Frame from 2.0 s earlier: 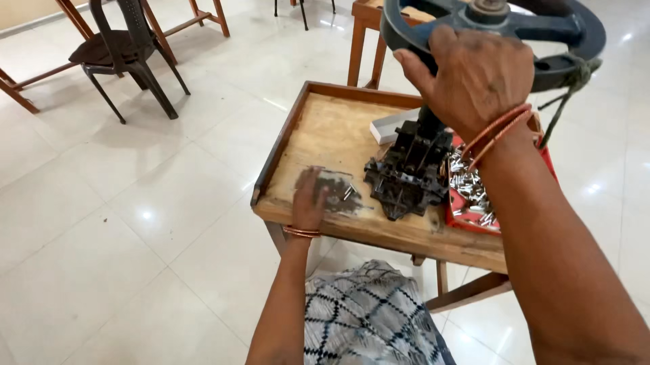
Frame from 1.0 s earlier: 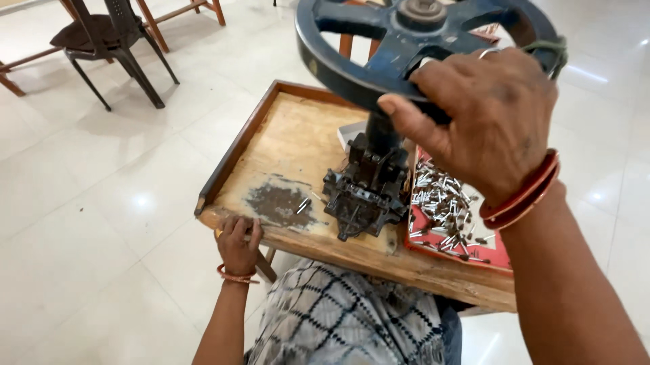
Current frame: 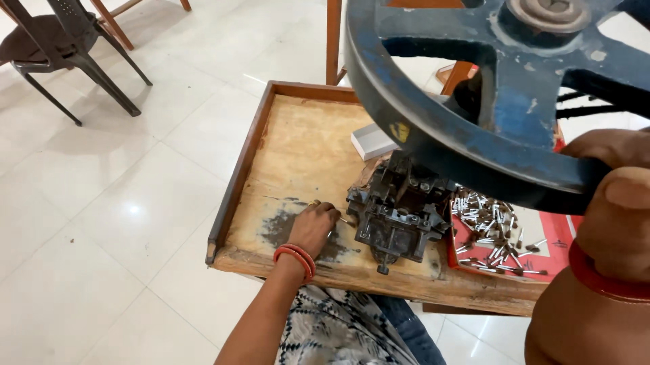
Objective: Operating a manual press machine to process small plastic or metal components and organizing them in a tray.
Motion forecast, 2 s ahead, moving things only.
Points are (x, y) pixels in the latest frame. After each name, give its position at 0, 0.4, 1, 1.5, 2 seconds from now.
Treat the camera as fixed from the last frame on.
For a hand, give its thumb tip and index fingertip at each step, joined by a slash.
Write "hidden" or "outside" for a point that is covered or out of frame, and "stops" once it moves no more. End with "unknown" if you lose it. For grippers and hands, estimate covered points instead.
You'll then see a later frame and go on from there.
blue press handwheel: (538, 49) (534, 47) (503, 60) (521, 54) (525, 51)
left hand: (329, 222)/(335, 215) (346, 225)/(345, 219) (404, 232)/(389, 213) (404, 257)/(397, 214) (399, 250)/(397, 213)
right hand: (600, 162)/(574, 147) (649, 169)/(591, 124) outside/(597, 124) outside/(601, 129) outside/(604, 131)

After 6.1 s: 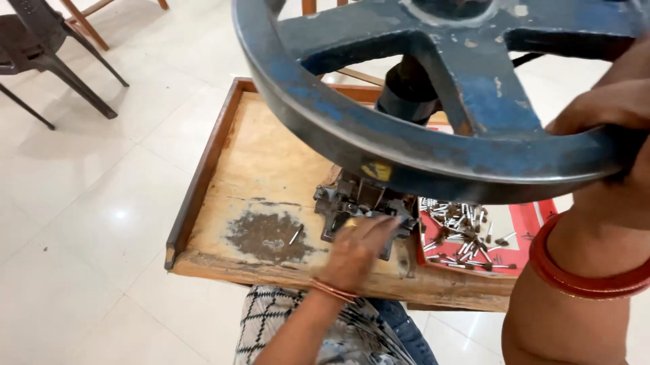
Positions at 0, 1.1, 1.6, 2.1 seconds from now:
left hand: (382, 237)/(401, 214) (377, 217)/(369, 215) (384, 248)/(372, 208) (364, 246)/(366, 219)

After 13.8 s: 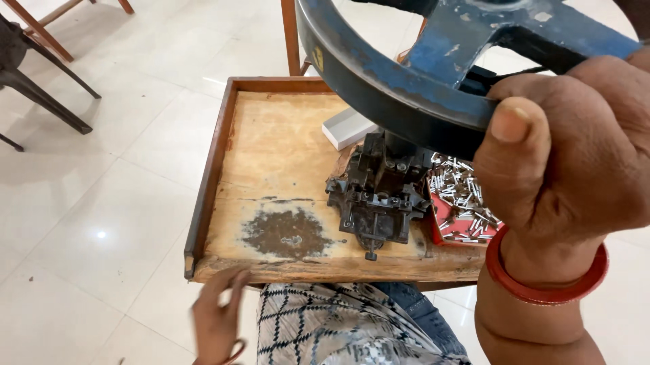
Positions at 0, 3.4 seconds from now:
blue press handwheel: (493, 25) outside
left hand: (236, 281)/(236, 272) (361, 100)/(363, 104)
right hand: (503, 110)/(507, 96) (427, 74)/(463, 90)

